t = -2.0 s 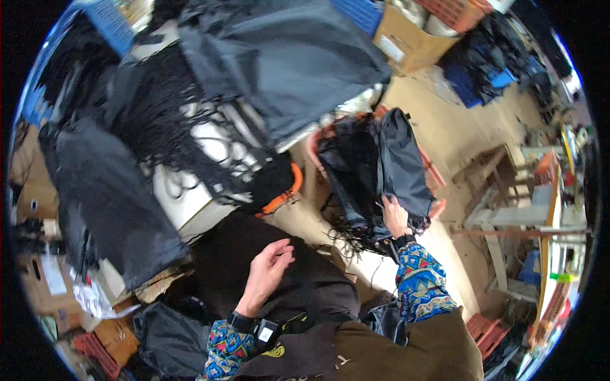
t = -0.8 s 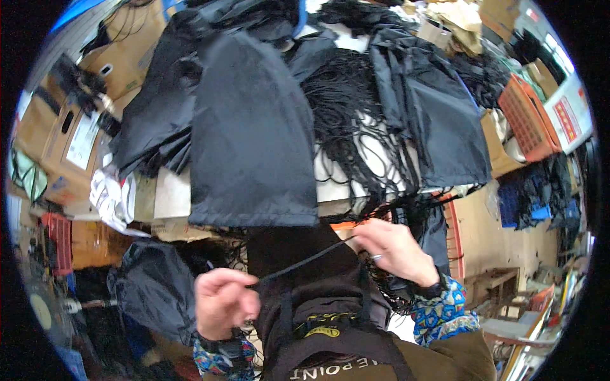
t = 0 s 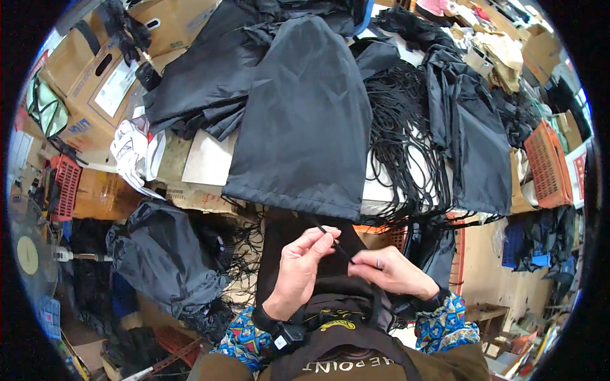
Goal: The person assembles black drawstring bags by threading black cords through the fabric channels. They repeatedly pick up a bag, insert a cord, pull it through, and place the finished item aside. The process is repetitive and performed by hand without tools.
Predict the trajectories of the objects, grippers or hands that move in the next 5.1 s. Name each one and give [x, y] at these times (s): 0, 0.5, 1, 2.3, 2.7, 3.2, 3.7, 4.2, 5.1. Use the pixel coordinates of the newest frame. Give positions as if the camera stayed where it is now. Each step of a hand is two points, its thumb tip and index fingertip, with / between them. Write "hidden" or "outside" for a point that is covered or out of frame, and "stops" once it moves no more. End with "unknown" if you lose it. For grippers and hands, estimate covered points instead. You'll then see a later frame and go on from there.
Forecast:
black drawstring bag: [303, 124] [303, 124] [303, 124] [302, 123] [302, 121] [295, 120] [287, 104] [277, 101] [378, 93]
black cord: [337, 248] [327, 240] [335, 251] [411, 288] [351, 222] [348, 230] [349, 204] [357, 208] [494, 84]
metal threading wire: [355, 264] [368, 249] [343, 255] [419, 286] [348, 213] [346, 227] [361, 204] [359, 207] [500, 67]
left hand: [326, 236]/[334, 231] [323, 243]/[328, 239] [331, 255]/[332, 250] [358, 217]/[353, 220] [329, 216]/[335, 221] [325, 213]/[329, 218] [261, 176]/[268, 185] [261, 156]/[278, 176] [376, 197]/[375, 182]
right hand: [353, 272]/[355, 270] [365, 261]/[358, 261] [352, 265]/[347, 264] [420, 295]/[409, 301] [351, 232]/[351, 221] [355, 242]/[358, 235] [429, 228]/[423, 215] [381, 223]/[382, 219] [487, 105]/[476, 55]

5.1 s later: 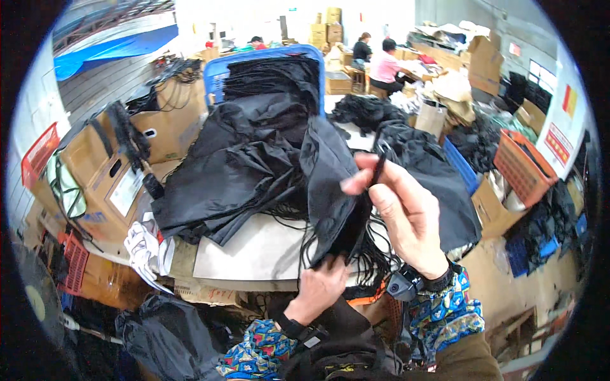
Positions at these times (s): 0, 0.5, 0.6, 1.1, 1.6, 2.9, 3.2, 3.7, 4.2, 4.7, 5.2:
black drawstring bag: [334, 190] [314, 226] [314, 229] [313, 228] [315, 227] [308, 223] [322, 222] [355, 232] [352, 222] [292, 187] [326, 211]
black cord: [376, 176] [369, 302] [299, 305] [333, 278] [331, 292] [342, 288] [341, 293] [346, 193] [471, 251] [435, 275] [283, 275]
metal threading wire: [379, 162] [499, 248] [399, 274] [330, 264] [332, 285] [373, 292] [355, 293] [346, 183] [559, 227] [517, 251] hidden
left hand: [347, 268]/[344, 257] [268, 278]/[271, 271] [271, 305]/[275, 303] [309, 300]/[308, 301] [309, 285]/[312, 289] [307, 262]/[312, 274] [321, 266]/[322, 258] [353, 280]/[345, 283] [323, 254]/[298, 242] [217, 215]/[230, 206] [270, 242]/[288, 230]
right hand: [372, 193]/[363, 162] [498, 253]/[494, 252] [417, 272]/[411, 270] [334, 269]/[326, 272] [343, 292]/[341, 284] [392, 301]/[389, 296] [366, 298]/[363, 295] [338, 211]/[330, 197] [564, 229]/[556, 202] [518, 259]/[518, 251] [353, 272]/[374, 240]

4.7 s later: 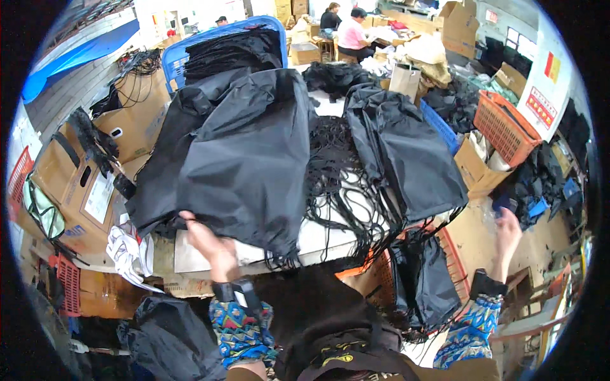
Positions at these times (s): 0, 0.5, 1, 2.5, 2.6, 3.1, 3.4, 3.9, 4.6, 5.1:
black drawstring bag: [250, 167] [285, 186] [293, 186] [407, 173] [397, 172] [397, 168] [403, 168] stops
black cord: [419, 240] [256, 260] [255, 258] [403, 235] hidden hidden hidden hidden hidden hidden
black cord: hidden hidden hidden hidden hidden hidden [345, 275] [325, 232] [350, 260] [272, 333]
metal threading wire: [503, 210] hidden hidden [406, 167] [441, 190] [400, 165] [419, 173] [464, 197] [361, 262] [366, 278]
left hand: [180, 208]/[194, 197] [235, 228]/[253, 212] [234, 228]/[251, 214] [408, 221]/[395, 222] [356, 251]/[344, 248] [291, 341]/[292, 335] [340, 287]/[339, 277] [226, 222]/[226, 241] [341, 268]/[338, 264] [132, 340]/[138, 340]
right hand: [505, 217]/[504, 209] [329, 247]/[347, 211] [373, 237]/[369, 210] [413, 169]/[411, 161] [407, 170]/[404, 159] [405, 163]/[403, 154] [356, 255]/[347, 253] [445, 198]/[445, 210] [367, 265]/[363, 270] [361, 284]/[358, 288]

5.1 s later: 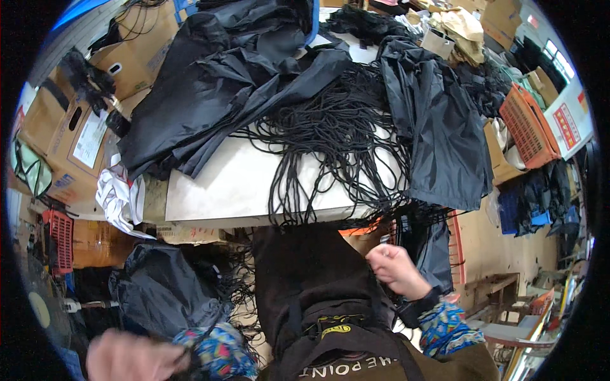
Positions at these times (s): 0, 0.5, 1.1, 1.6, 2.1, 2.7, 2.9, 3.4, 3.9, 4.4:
black drawstring bag: hidden hidden hidden [170, 124] [162, 109] [249, 170] [258, 180] [258, 169] [277, 179] [289, 178]
black cord: [276, 310] [293, 249] [297, 264] [288, 263] [383, 184] [305, 187] [301, 193] [300, 164] [309, 237] [320, 226]
metal threading wire: [383, 250] [316, 250] [300, 260] [307, 310] [380, 183] [300, 183] [301, 193] [299, 163] [307, 234] [315, 220]
left hand: [112, 321]/[118, 322] [286, 253]/[291, 246] [291, 261]/[295, 255] [275, 215]/[278, 213] [192, 135]/[192, 124] [313, 212]/[309, 192] [229, 248]/[218, 245] [270, 252]/[260, 245] [289, 232]/[290, 226] [298, 243]/[308, 245]
right hand: [376, 254]/[372, 259] [329, 257]/[320, 253] [311, 267]/[306, 272] [321, 304]/[315, 302] [386, 190]/[378, 193] [327, 208]/[315, 187] [330, 205]/[315, 186] [329, 174]/[314, 161] [313, 256]/[322, 247] [326, 242]/[329, 235]

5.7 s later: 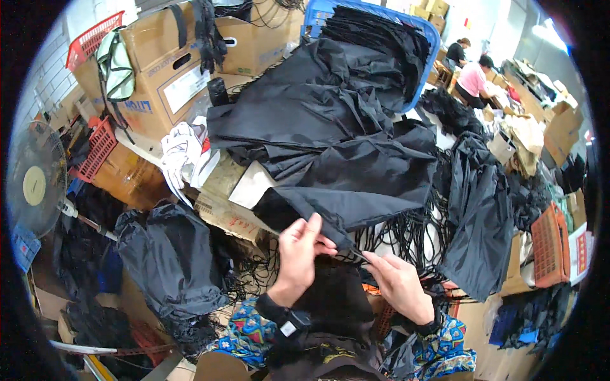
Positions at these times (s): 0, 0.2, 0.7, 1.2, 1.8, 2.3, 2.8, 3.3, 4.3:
black drawstring bag: [353, 186] [340, 180] [372, 182] [389, 170] [440, 216] [355, 193] [362, 193] [364, 192] [351, 177]
black cord: [355, 255] [340, 245] [377, 252] [380, 250] [503, 277] [394, 278] [382, 254] [379, 261] [364, 261]
metal threading wire: [360, 255] [365, 249] [379, 253] [375, 251] [528, 275] [455, 265] [384, 249] [379, 256] [365, 263]
left hand: [322, 219]/[327, 230] [290, 195]/[300, 208] [366, 226]/[362, 246] [379, 235]/[372, 240] [352, 246]/[356, 242] [304, 227]/[313, 221] [353, 250]/[354, 256] [364, 257]/[367, 261] [343, 238]/[344, 241]
right hand: [374, 270]/[371, 253] [396, 271]/[393, 258] [382, 264]/[380, 262] [381, 261]/[375, 266] [525, 281]/[520, 268] [452, 301]/[448, 293] [376, 260]/[374, 262] [378, 265]/[376, 260] [391, 292]/[390, 279]

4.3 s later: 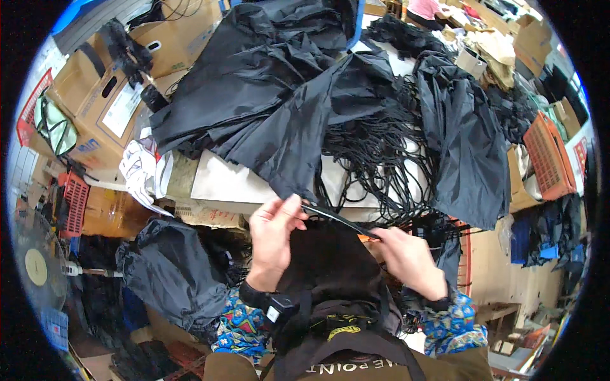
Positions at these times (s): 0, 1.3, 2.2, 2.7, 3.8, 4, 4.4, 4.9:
black drawstring bag: [291, 133] [376, 147] [372, 166] [244, 127] [235, 123] [232, 125] [228, 140] [254, 131]
black cord: [338, 219] [300, 77] [528, 286] [247, 205] [254, 191] [237, 193] [226, 215] hidden
metal threading wire: [341, 221] [300, 77] [568, 250] [439, 182] [338, 211] [337, 205] [314, 194] [346, 201]
left hand: [303, 203]/[307, 205] [348, 206]/[346, 204] [302, 124]/[298, 119] [245, 188]/[241, 182] [239, 177]/[240, 160] [224, 181]/[234, 164] [203, 191]/[203, 192] [263, 159]/[252, 129]
right hand: [380, 245]/[374, 231] [378, 188]/[376, 171] [573, 250]/[577, 230] [441, 208]/[449, 188] [335, 217]/[335, 211] [340, 210]/[343, 209] [317, 199]/[318, 188] [348, 203]/[355, 191]

